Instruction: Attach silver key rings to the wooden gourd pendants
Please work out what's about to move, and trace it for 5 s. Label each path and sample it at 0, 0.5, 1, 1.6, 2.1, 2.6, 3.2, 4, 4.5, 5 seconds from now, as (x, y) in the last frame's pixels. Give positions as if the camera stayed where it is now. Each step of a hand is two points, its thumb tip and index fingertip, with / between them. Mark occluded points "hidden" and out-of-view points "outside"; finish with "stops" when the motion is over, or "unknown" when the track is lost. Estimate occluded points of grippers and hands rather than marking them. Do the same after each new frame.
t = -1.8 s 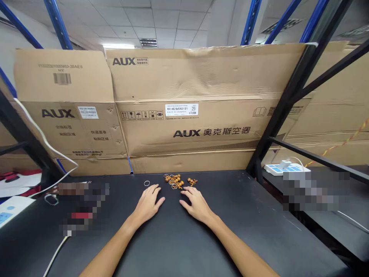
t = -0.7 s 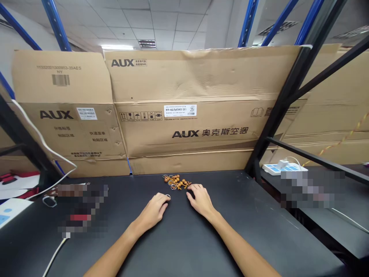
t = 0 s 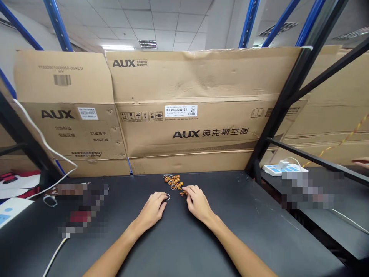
silver key ring: (167, 197) (167, 201) (168, 199) (172, 203) (173, 204) (173, 204) (172, 204) (172, 204) (170, 204) (171, 189)
wooden gourd pendant: (183, 192) (179, 205) (179, 206) (176, 205) (177, 205) (175, 206) (176, 206) (176, 205) (174, 203) (176, 189)
left hand: (166, 203)/(170, 200) (168, 203)/(169, 205) (168, 200)/(169, 204) (171, 201)/(173, 206) (172, 202)/(173, 208) (173, 207)/(172, 213) (173, 207)/(171, 214) (173, 208)/(172, 213) (171, 206)/(171, 206) (170, 206)/(169, 193)
right hand: (190, 195)/(182, 190) (183, 202)/(176, 199) (182, 203)/(179, 206) (177, 203)/(176, 205) (178, 204)/(177, 206) (178, 206)/(176, 206) (176, 207)/(175, 208) (177, 206)/(176, 208) (179, 204)/(179, 202) (181, 203)/(181, 191)

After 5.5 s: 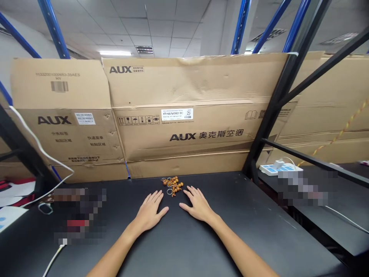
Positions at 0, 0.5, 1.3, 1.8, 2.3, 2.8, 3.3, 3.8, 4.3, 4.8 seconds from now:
silver key ring: (170, 192) (170, 192) (170, 197) (171, 208) (171, 208) (171, 207) stops
wooden gourd pendant: (175, 191) (175, 191) (175, 191) (176, 205) (176, 206) (175, 207) (175, 207) (175, 206) (175, 206) (182, 200)
left hand: (167, 208)/(165, 194) (167, 208)/(165, 194) (171, 209)/(173, 200) (172, 212)/(171, 214) (173, 211)/(171, 215) (171, 210)/(172, 214) (170, 208)/(172, 212) (171, 211)/(172, 215) (172, 212)/(170, 217) (169, 209)/(169, 213)
right hand: (181, 204)/(183, 191) (181, 204)/(184, 191) (181, 204)/(181, 193) (180, 206)/(177, 205) (178, 207)/(177, 208) (178, 205)/(178, 206) (178, 205)/(178, 206) (178, 204)/(178, 205) (178, 204)/(177, 205) (184, 197)/(183, 198)

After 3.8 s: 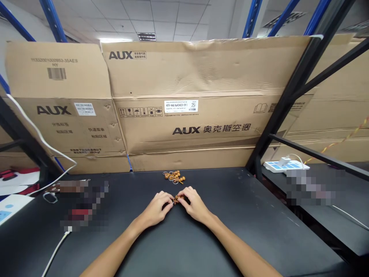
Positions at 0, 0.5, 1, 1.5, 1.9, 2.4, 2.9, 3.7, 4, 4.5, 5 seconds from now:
silver key ring: (173, 200) (173, 200) (170, 199) (163, 192) (164, 193) hidden hidden hidden hidden hidden hidden
wooden gourd pendant: (176, 199) (177, 200) (184, 194) hidden hidden hidden (191, 188) stops
wooden gourd pendant: (182, 179) (182, 179) (182, 179) (180, 181) (178, 183) (178, 197) (177, 197) (178, 201) stops
silver key ring: (175, 182) (175, 182) (175, 182) (175, 182) (174, 183) (172, 197) (171, 199) stops
left hand: (172, 204)/(173, 208) (173, 205)/(171, 210) (170, 202)/(170, 206) (163, 196)/(165, 194) (164, 197)/(166, 196) (170, 201)/(173, 198) (172, 202)/(174, 204) (172, 204)/(170, 210) (171, 201)/(173, 206) (172, 204)/(172, 210) (172, 205)/(171, 210)
right hand: (180, 198)/(179, 198) (179, 198)/(178, 199) (186, 191)/(185, 192) (183, 189)/(182, 179) (182, 190)/(179, 180) (178, 196)/(178, 197) (178, 196)/(177, 197) (178, 201)/(177, 199) stops

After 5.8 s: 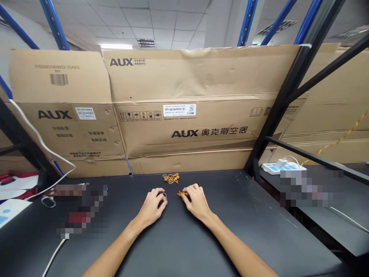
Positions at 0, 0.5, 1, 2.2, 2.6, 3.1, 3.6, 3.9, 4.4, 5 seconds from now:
wooden gourd pendant: (182, 193) (186, 191) (186, 188) (188, 189) (188, 189) hidden hidden hidden hidden hidden
silver key ring: (165, 195) (161, 193) (157, 191) stops
wooden gourd pendant: (170, 179) (170, 179) (171, 180) (174, 205) (175, 203) (180, 197) (183, 192) stops
wooden gourd pendant: hidden hidden hidden (167, 178) (167, 178) (167, 178) (170, 179) (174, 192) (176, 199) (173, 198)
silver key ring: hidden hidden hidden (165, 176) (165, 176) (165, 176) (166, 177) (173, 188) hidden hidden
left hand: (166, 201)/(166, 203) (159, 196)/(163, 195) (174, 192)/(176, 186) (175, 208)/(174, 210) (175, 209)/(174, 211) (170, 202)/(168, 205) (168, 189)/(171, 181) (172, 196)/(176, 195) (176, 199)/(177, 196) (171, 197)/(177, 193)
right hand: (184, 195)/(183, 195) (189, 191)/(185, 190) (189, 192)/(185, 186) (178, 203)/(178, 205) (179, 202)/(179, 205) (183, 196)/(182, 198) (185, 194)/(183, 191) (185, 195)/(182, 191) (182, 201)/(178, 201) (181, 198)/(179, 197)

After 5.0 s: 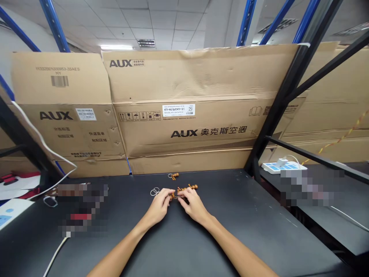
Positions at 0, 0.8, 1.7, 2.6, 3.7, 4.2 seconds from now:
wooden gourd pendant: (172, 197) (175, 202) (173, 201) (173, 203) (175, 203) (177, 204)
left hand: (170, 196)/(176, 192) (173, 200)/(177, 200) (174, 200)/(177, 199) (172, 199)/(174, 203) (174, 200)/(176, 204) (174, 202)/(175, 207)
right hand: (180, 198)/(178, 196) (179, 201)/(175, 201) (178, 202)/(178, 205) (176, 206)/(177, 207) (177, 203)/(178, 206) (179, 198)/(180, 203)

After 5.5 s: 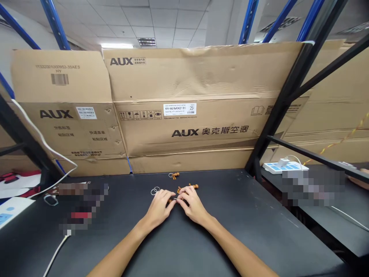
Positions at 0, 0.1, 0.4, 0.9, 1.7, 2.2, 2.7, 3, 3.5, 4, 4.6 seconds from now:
wooden gourd pendant: (171, 200) (172, 201) (171, 202) (183, 189) stops
silver key ring: (175, 199) (175, 199) (162, 192) (162, 189) (159, 190) stops
wooden gourd pendant: (175, 175) (175, 175) (175, 175) (175, 175) (180, 193) (178, 201) stops
silver key ring: (171, 175) (171, 175) (171, 175) (171, 175) (175, 198) (173, 202) stops
left hand: (175, 201)/(177, 198) (175, 200)/(176, 201) (163, 192)/(162, 194) (162, 190)/(164, 187) (173, 206)/(178, 203) (175, 206)/(173, 206) (176, 206)/(173, 209) (174, 205)/(174, 208) (175, 204)/(172, 210) (175, 204)/(174, 209) (174, 203)/(175, 207)
right hand: (179, 199)/(177, 202) (179, 199)/(177, 200) (175, 208)/(170, 201) (183, 196)/(182, 194) (182, 199)/(176, 192) (180, 202)/(178, 202) stops

